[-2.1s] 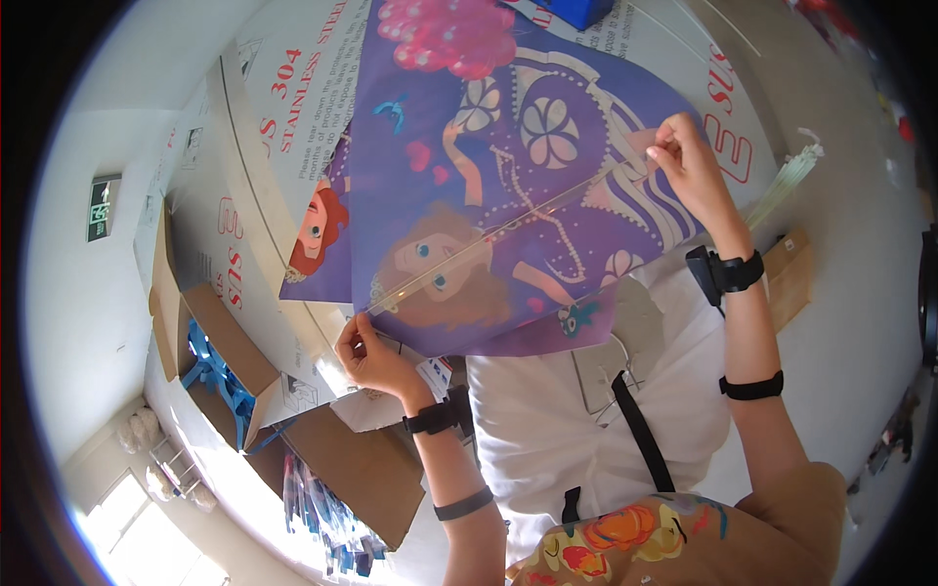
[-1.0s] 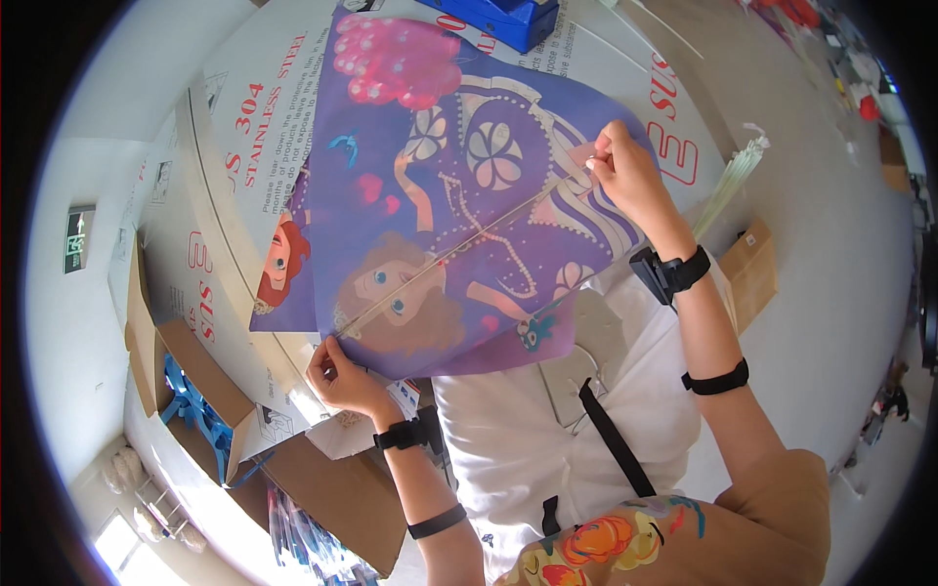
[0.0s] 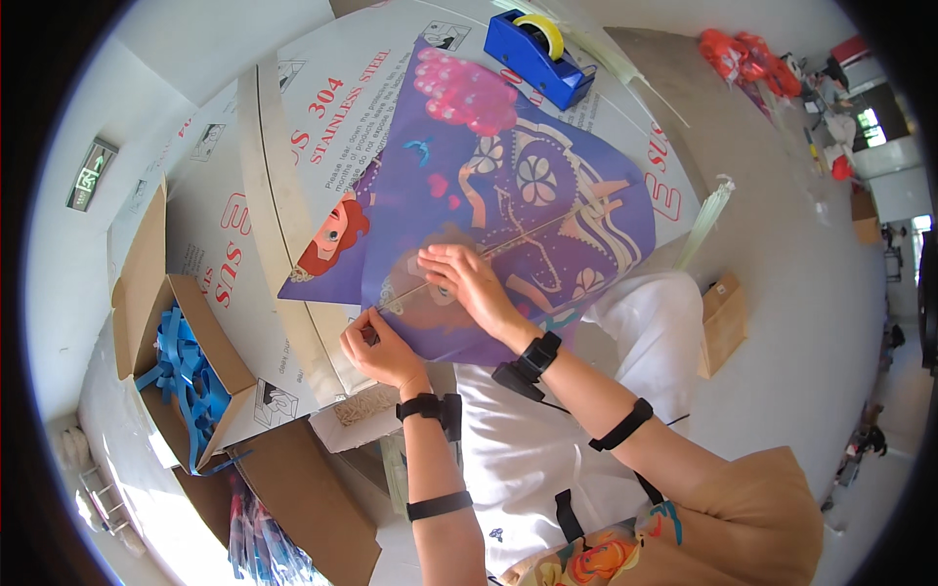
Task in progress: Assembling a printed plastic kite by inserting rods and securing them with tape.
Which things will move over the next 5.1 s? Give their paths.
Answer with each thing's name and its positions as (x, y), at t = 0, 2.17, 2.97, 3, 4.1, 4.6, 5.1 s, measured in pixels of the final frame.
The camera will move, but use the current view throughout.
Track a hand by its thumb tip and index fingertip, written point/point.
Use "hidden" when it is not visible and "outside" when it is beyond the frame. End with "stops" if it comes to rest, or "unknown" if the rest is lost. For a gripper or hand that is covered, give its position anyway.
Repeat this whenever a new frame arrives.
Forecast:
purple princess-print kite sheet: (495, 220) (539, 268) (549, 248) (550, 249) (735, 294) (803, 550) (826, 539)
left hand: (371, 311)/(372, 316) (354, 406)/(375, 405) (386, 426)/(396, 429) (383, 427)/(393, 430) (624, 470)/(623, 461) (723, 579)/(739, 581) (760, 560)/(795, 537)
right hand: (457, 248)/(430, 249) (664, 329)/(665, 305) (548, 64)/(555, 72) (547, 57)/(553, 67) (728, 504)/(737, 365) unknown

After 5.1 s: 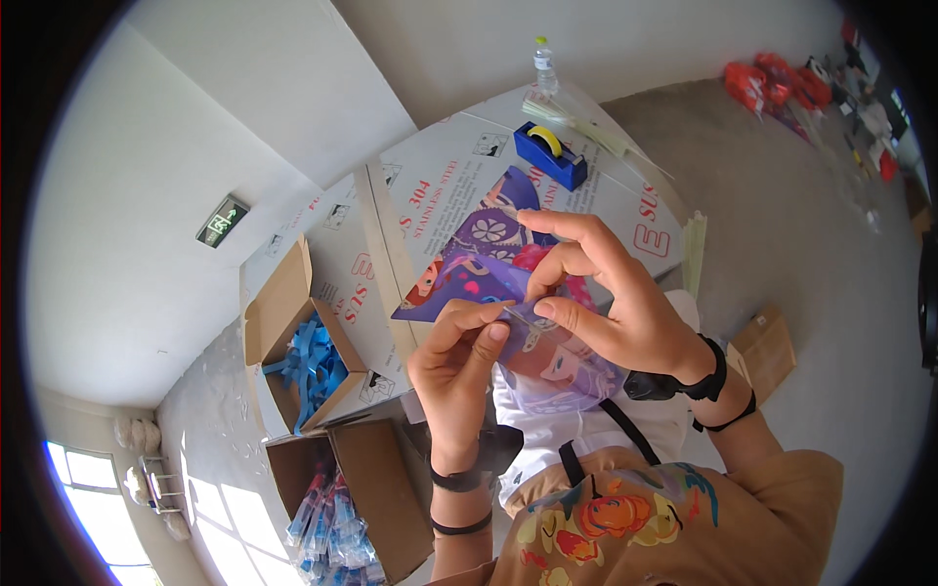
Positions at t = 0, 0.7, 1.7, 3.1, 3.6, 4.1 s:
purple princess-print kite sheet: (550, 337) (531, 323) (521, 293) (533, 292) stops
left hand: (505, 328)/(504, 311) (454, 306)/(430, 294) (560, 360)/(562, 351) (556, 352)/(566, 340) (568, 358)/(572, 351) (564, 359)/(569, 351)
right hand: (546, 310)/(530, 218) (528, 278)/(524, 167) (614, 384)/(608, 367) (618, 387)/(601, 368) (611, 381)/(601, 365) (604, 389)/(599, 360)

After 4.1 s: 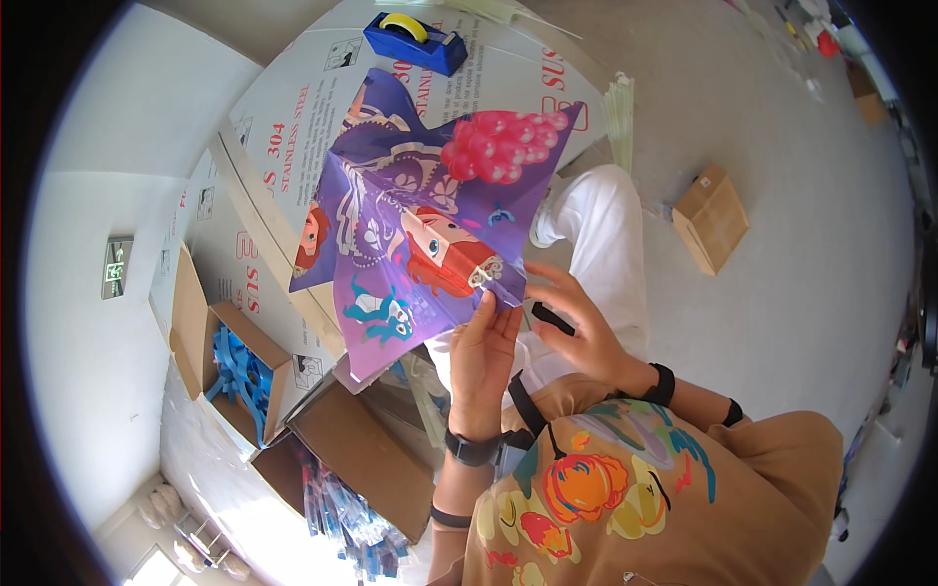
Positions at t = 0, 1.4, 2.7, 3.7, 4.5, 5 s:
right hand: (542, 324)/(526, 293) (524, 289)/(524, 243) (512, 292)/(505, 281) (513, 287)/(508, 284) (530, 285)/(531, 278) (549, 279)/(552, 276)

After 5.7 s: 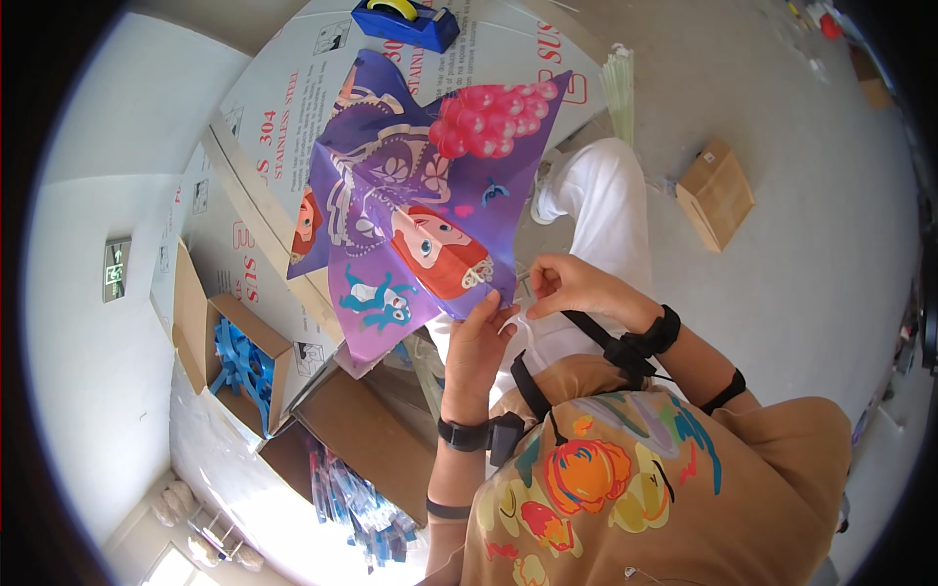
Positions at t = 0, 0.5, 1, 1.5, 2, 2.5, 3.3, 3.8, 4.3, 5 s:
left hand: (489, 295)/(492, 283) (491, 289)/(507, 284) (474, 281)/(497, 270) (501, 286)/(510, 292) (480, 297)/(482, 289) (462, 300)/(474, 282) (467, 293)/(477, 281) (472, 292)/(479, 281) (475, 292)/(474, 288) (476, 297)/(478, 290)
right hand: (529, 318)/(537, 292) (535, 315)/(541, 285) (534, 302)/(526, 286) (530, 340)/(531, 337) (541, 318)/(535, 316) (514, 310)/(513, 309) (503, 300)/(496, 297) (503, 300)/(494, 298) (512, 311)/(507, 285) (504, 299)/(509, 290)

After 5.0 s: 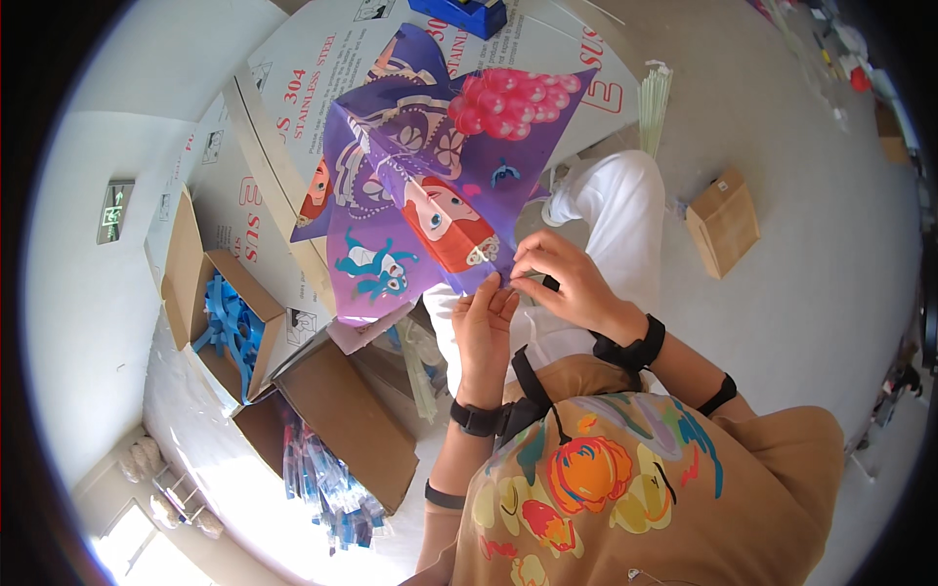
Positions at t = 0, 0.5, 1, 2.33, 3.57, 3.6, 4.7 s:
purple princess-print kite sheet: (425, 188) (430, 181) (419, 173) (429, 158) (415, 190) stops
thin kite spine rod: hidden hidden (416, 200) (421, 180) (412, 194) stops
right hand: (519, 283)/(525, 275) (522, 277)/(530, 248) (520, 24)/(527, 13) (542, 64)/(546, 71) (526, 274)/(532, 269) (525, 274)/(531, 269) (559, 285)/(554, 283)

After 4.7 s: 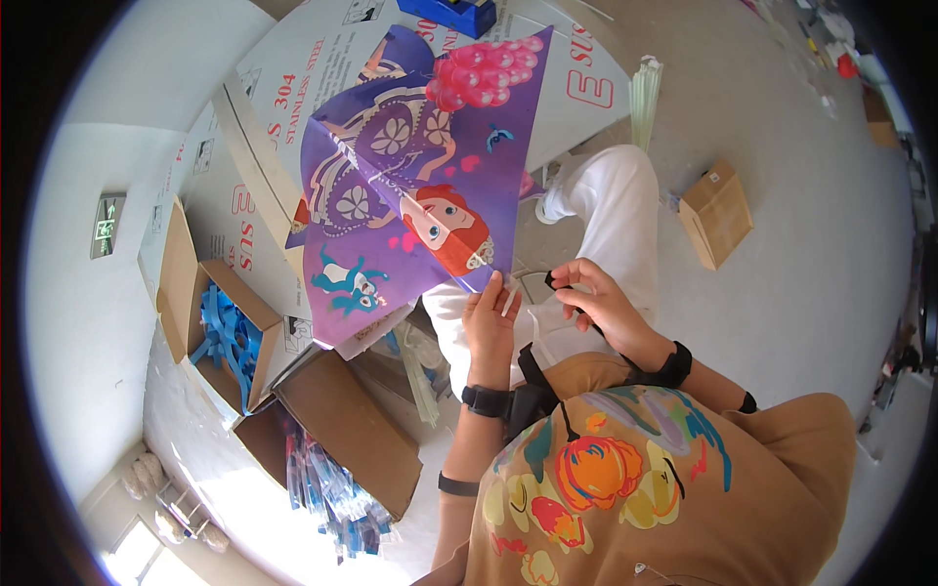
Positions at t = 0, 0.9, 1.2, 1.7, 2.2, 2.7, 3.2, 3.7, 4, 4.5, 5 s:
purple princess-print kite sheet: (410, 190) (412, 190) (413, 190) (409, 192) (452, 303) (385, 166) (378, 156) (397, 150) (389, 158) (399, 155) (399, 155)
thin kite spine rod: (406, 196) (409, 190) (408, 183) (390, 176) (373, 170) (357, 165) (376, 153) (391, 145) (387, 154) (398, 149) (398, 149)
few thin white rods: hidden hidden hidden hidden hidden hidden hidden outside outside (428, 266) (477, 295)
left hand: (493, 277)/(495, 275) (497, 279)/(496, 281) (494, 278)/(501, 274) (462, 289)/(469, 290) (360, 492)/(375, 469) (274, 125)/(296, 118) (420, 185)/(390, 170) (431, 183)/(402, 168) (425, 193)/(397, 177) (411, 278)/(418, 247) (453, 328)/(444, 310)
right hand: (563, 283)/(558, 281) (525, 281)/(520, 296) (511, 269)/(518, 281) (522, 265)/(526, 271) (590, 207)/(570, 227) (430, 61)/(436, 79) (486, 74)/(489, 60) outside (577, 37)/(578, 39) (594, 283)/(592, 283) (549, 303)/(551, 302)

